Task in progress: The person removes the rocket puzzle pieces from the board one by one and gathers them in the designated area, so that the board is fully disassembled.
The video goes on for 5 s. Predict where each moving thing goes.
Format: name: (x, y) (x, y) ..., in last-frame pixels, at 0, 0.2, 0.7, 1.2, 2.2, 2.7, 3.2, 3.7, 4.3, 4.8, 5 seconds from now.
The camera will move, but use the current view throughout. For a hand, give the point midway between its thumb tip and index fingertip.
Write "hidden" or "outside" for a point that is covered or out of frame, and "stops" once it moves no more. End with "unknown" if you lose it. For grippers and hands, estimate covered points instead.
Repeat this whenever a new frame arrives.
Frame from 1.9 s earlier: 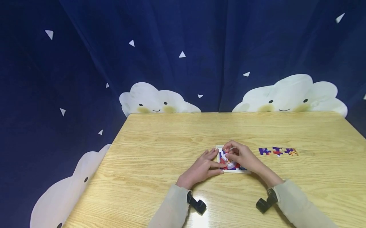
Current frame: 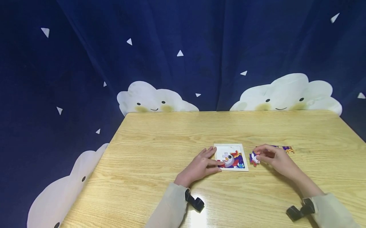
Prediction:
purple and white puzzle piece: (254, 159) (257, 160) (265, 161) stops
right hand: (256, 155) (259, 155) (267, 156) (267, 156) (267, 157) (265, 156) (250, 156) (237, 155) (232, 155) stops

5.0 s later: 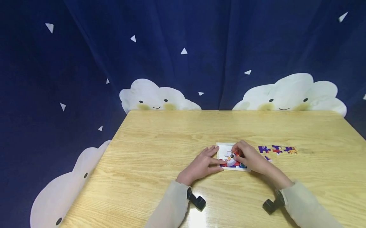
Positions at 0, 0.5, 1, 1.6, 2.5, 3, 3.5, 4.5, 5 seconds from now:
rocket window puzzle piece: (231, 156) (231, 156) (232, 156) (232, 157) (233, 156) (236, 155) (242, 155) (261, 158) (269, 158)
right hand: (234, 154) (237, 154) (237, 155) (237, 155) (238, 154) (242, 152) (248, 153) (266, 156) (274, 156)

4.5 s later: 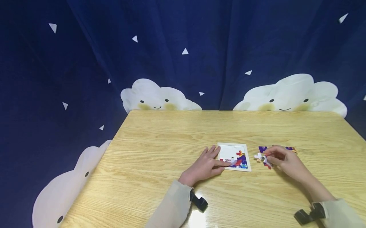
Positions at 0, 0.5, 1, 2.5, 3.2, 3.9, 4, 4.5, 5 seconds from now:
rocket window puzzle piece: (261, 158) (269, 158) (277, 160) (283, 162) (283, 162) hidden hidden hidden (284, 162)
right hand: (266, 156) (275, 156) (281, 157) (288, 158) (288, 158) (272, 156) (268, 156) (253, 157) (243, 156)

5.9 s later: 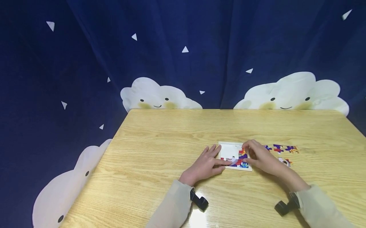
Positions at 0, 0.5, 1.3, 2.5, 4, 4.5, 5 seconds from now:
orange, red and purple puzzle piece: (243, 155) (243, 154) (244, 153) (264, 155) (293, 160) (301, 161) (302, 162)
right hand: (243, 155) (243, 153) (247, 150) (266, 151) (296, 154) (303, 156) (305, 156)

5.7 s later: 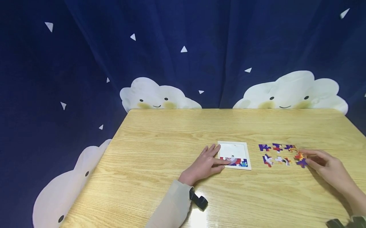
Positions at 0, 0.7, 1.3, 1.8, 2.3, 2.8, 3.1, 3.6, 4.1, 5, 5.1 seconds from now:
right hand: (303, 154) (302, 155) (296, 153) (275, 153) (257, 154) (242, 156) (235, 157) (230, 160) stops

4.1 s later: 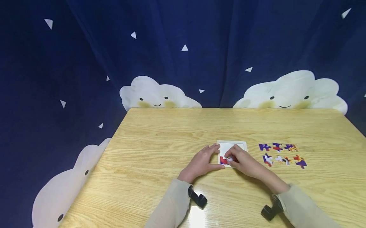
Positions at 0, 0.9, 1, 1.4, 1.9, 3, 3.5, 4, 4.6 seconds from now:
red and purple corner puzzle piece: (224, 160) (225, 160) (225, 161) (224, 160) (225, 159) (229, 161) (237, 163) (247, 167) (261, 171)
right hand: (228, 159) (229, 159) (229, 159) (229, 159) (229, 159) (234, 159) (242, 161) (252, 165) (265, 168)

